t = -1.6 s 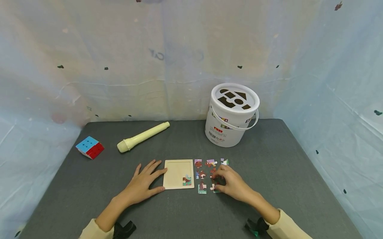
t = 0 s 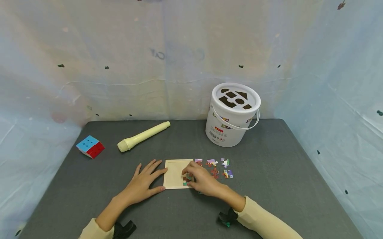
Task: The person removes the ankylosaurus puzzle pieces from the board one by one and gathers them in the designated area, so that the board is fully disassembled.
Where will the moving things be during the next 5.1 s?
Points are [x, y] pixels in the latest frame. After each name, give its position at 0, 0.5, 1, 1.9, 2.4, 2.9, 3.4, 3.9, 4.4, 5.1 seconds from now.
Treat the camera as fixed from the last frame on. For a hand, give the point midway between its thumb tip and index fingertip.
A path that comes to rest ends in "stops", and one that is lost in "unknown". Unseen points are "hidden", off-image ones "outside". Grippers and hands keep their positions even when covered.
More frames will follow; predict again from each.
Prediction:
teal and red corner puzzle piece: [186, 181] [187, 180] [187, 181] [228, 183] [231, 188] stops
right hand: [182, 181] [181, 182] [183, 182] [223, 182] [228, 184] [228, 186] stops

